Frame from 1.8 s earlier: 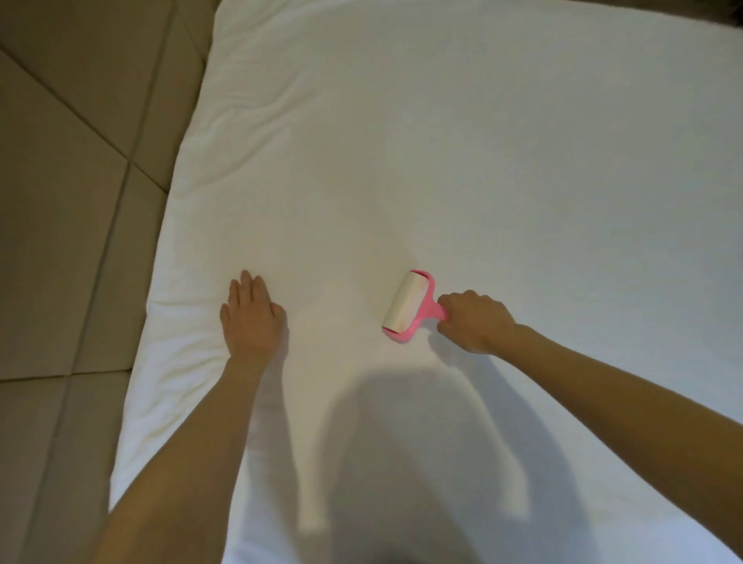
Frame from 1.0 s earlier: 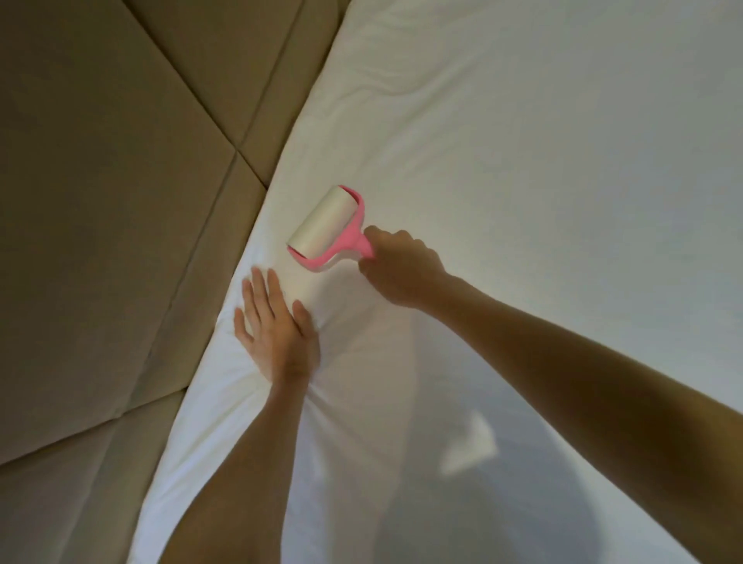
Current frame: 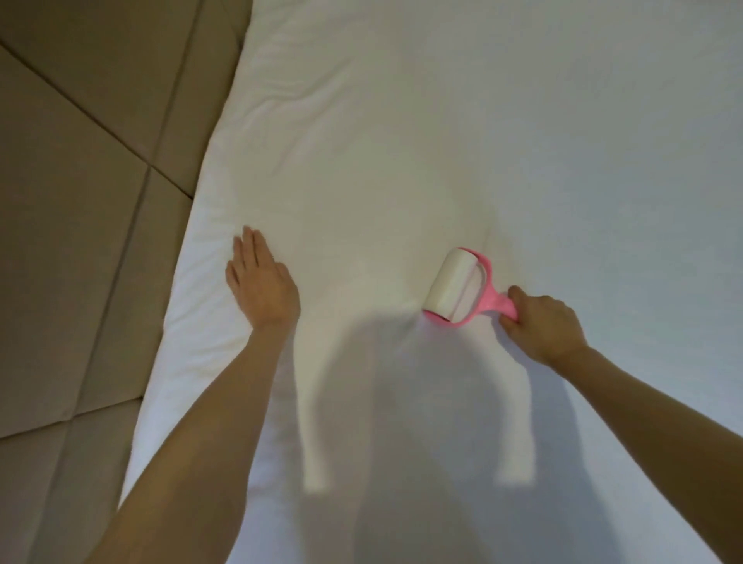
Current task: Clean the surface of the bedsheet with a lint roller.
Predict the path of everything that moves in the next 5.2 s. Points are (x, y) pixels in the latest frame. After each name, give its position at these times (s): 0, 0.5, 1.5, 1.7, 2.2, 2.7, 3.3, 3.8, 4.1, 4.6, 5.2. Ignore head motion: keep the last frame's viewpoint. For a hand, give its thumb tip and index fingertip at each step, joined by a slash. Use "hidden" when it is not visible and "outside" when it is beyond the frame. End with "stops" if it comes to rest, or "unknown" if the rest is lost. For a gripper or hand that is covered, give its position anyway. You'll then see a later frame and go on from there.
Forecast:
pink lint roller: (468, 291) (341, 214) (461, 262) (455, 242) (388, 120) (336, 24) (393, 141) (390, 125) (367, 44) (384, 104) (441, 215)
left hand: (267, 267)/(248, 234) (291, 238)/(269, 213) (294, 241)/(268, 215) stops
right hand: (503, 310)/(516, 301) (375, 228)/(386, 221) (496, 296)/(501, 301) (474, 285)/(483, 278) (397, 145)/(411, 135) (344, 47)/(354, 42) (404, 178)/(413, 170) (395, 160)/(402, 155) (371, 72)/(389, 65) (389, 141)/(399, 137) (437, 258)/(443, 259)

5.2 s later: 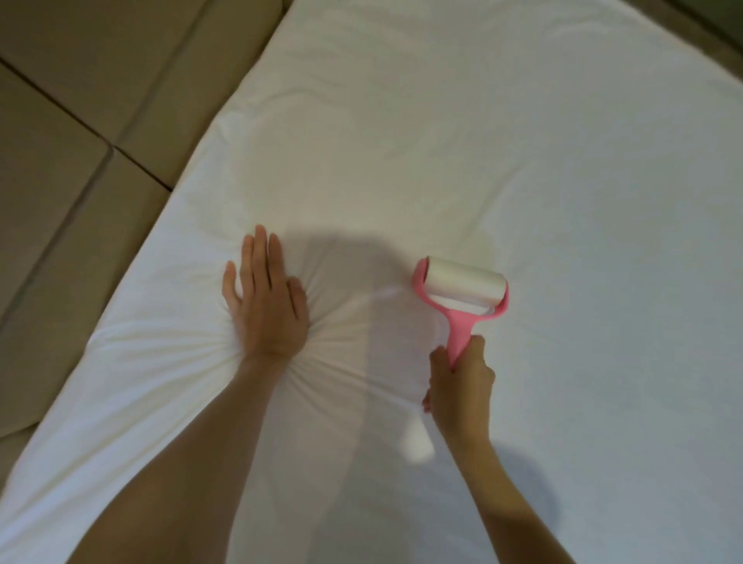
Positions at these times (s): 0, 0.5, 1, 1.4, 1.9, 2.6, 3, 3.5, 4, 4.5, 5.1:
pink lint roller: (463, 302) (504, 109) (506, 111) (481, 209) (528, 56) outside (543, 53) outside outside (453, 10) outside
left hand: (285, 277)/(266, 238) (284, 278)/(264, 238) (284, 275)/(265, 238) (286, 278)/(263, 239) (286, 264)/(268, 233) (385, 99)/(369, 52) (386, 95)/(368, 50) (384, 93)/(361, 49) (381, 95)/(360, 51) (377, 93)/(348, 57) (375, 97)/(353, 71)
right hand: (443, 350)/(450, 355) (488, 143)/(481, 154) (488, 148)/(486, 156) (461, 256)/(463, 256) (515, 95)/(512, 97) outside (533, 97)/(527, 108) (470, 23)/(470, 36) outside (470, 47)/(470, 55) outside

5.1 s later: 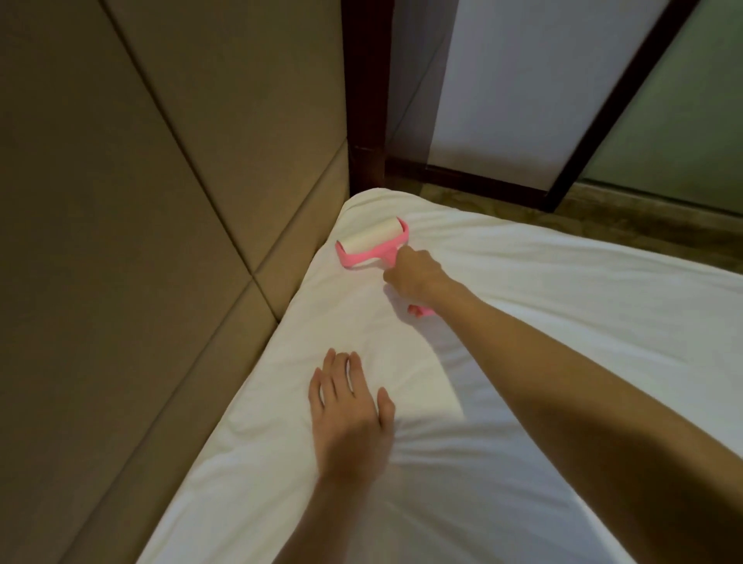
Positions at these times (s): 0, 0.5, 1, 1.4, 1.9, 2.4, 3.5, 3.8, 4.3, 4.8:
pink lint roller: (377, 247) (458, 361) outside outside hidden hidden hidden hidden hidden hidden
left hand: (373, 392)/(347, 365) (359, 395)/(360, 371) outside outside unknown
right hand: (390, 272)/(395, 276) (477, 403)/(483, 398) outside unknown

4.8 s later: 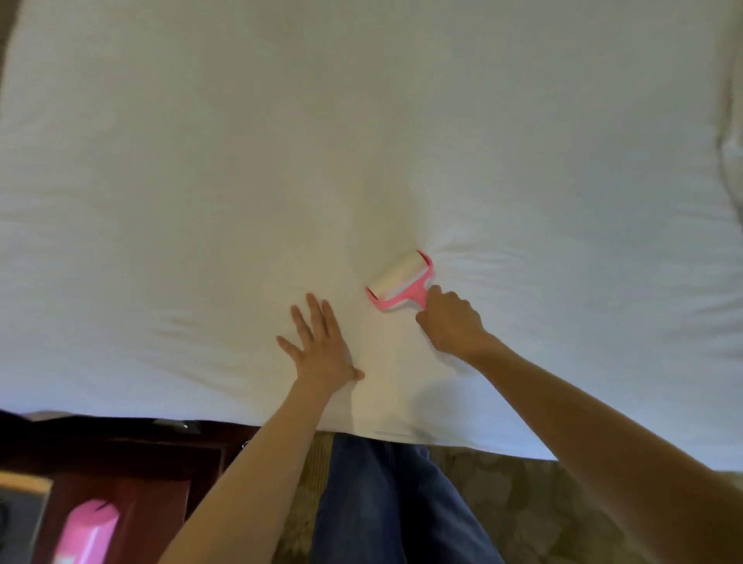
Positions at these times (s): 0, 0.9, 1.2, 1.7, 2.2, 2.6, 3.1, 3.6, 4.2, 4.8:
pink lint roller: (405, 284) (320, 165) (373, 237) (457, 330) (549, 350) (487, 277) (403, 165) (376, 126) (486, 260) (590, 360)
left hand: (368, 373)/(317, 303) (348, 348)/(299, 289) (343, 345)/(301, 288) (367, 348)/(355, 307) (423, 332)/(398, 282) (400, 317)/(371, 261) (398, 323)/(370, 261) (394, 321)/(368, 260) (392, 318)/(368, 261) (459, 328)/(440, 288)
right hand: (424, 310)/(434, 299) (334, 183)/(341, 187) (395, 264)/(402, 257) (486, 353)/(487, 347) (572, 379)/(580, 378) (507, 303)/(511, 295) (421, 187)/(423, 182) (397, 150)/(401, 145) (510, 289)/(517, 280) (623, 388)/(626, 380)

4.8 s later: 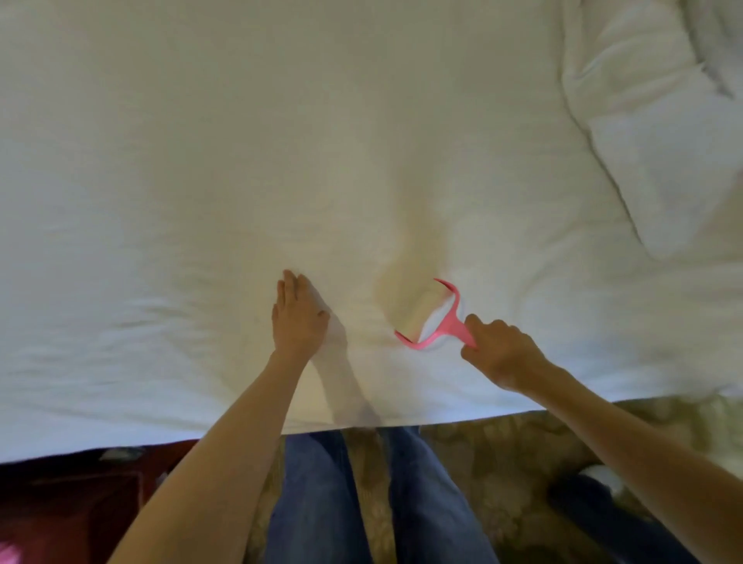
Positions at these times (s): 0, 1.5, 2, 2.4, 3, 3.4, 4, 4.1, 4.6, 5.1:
pink lint roller: (434, 317) (280, 111) (353, 189) (424, 251) (546, 326) (592, 295) (470, 205) (443, 180) (357, 86) (451, 176)
left hand: (319, 310)/(295, 275) (328, 304)/(289, 260) (316, 293)/(290, 264) (322, 301)/(299, 268) (435, 323)/(414, 292) (453, 310)/(424, 271) (408, 293)/(363, 251) (408, 292)/(363, 251) (405, 294)/(360, 251) (402, 291)/(359, 248)
right hand: (463, 339)/(471, 330) (294, 126)/(304, 134) (375, 212)/(385, 205) (452, 274)/(460, 269) (580, 343)/(580, 332) (630, 318)/(637, 315) (497, 229)/(494, 226) (465, 203)/(465, 199) (373, 104)/(374, 109) (478, 196)/(483, 191)

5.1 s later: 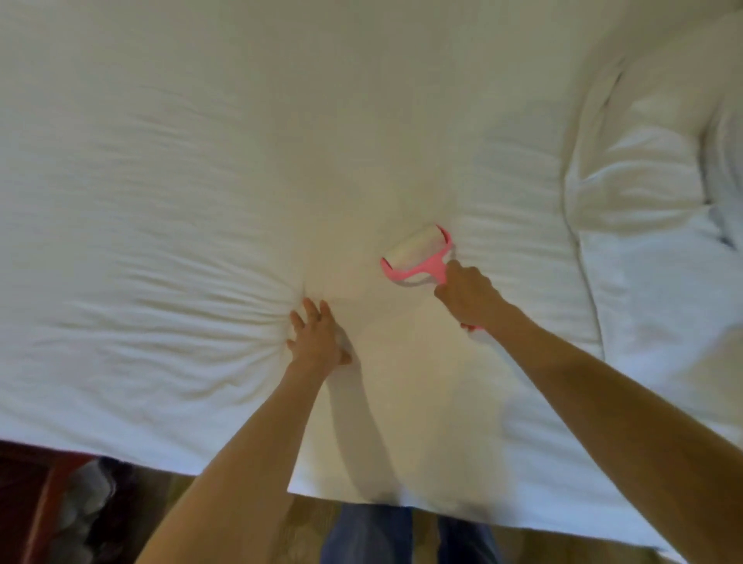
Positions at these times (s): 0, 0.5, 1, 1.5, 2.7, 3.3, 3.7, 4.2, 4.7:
pink lint roller: (421, 258) (511, 378) (567, 385) (509, 278) (433, 126) (497, 240) (410, 244) (283, 133) (262, 115)
left hand: (349, 358)/(319, 301) (350, 358)/(335, 323) (400, 368)/(389, 327) (376, 322)/(363, 284) (353, 257)/(336, 230) (344, 264)/(322, 238) (302, 265)/(282, 243) stops
right hand: (443, 287)/(452, 281) (541, 416)/(550, 414) (595, 425)/(601, 424) (530, 309)/(533, 309) (445, 152)/(451, 153) (522, 275)/(529, 275) (433, 270)/(443, 262) (306, 152)/(312, 150) (286, 134)/(293, 130)

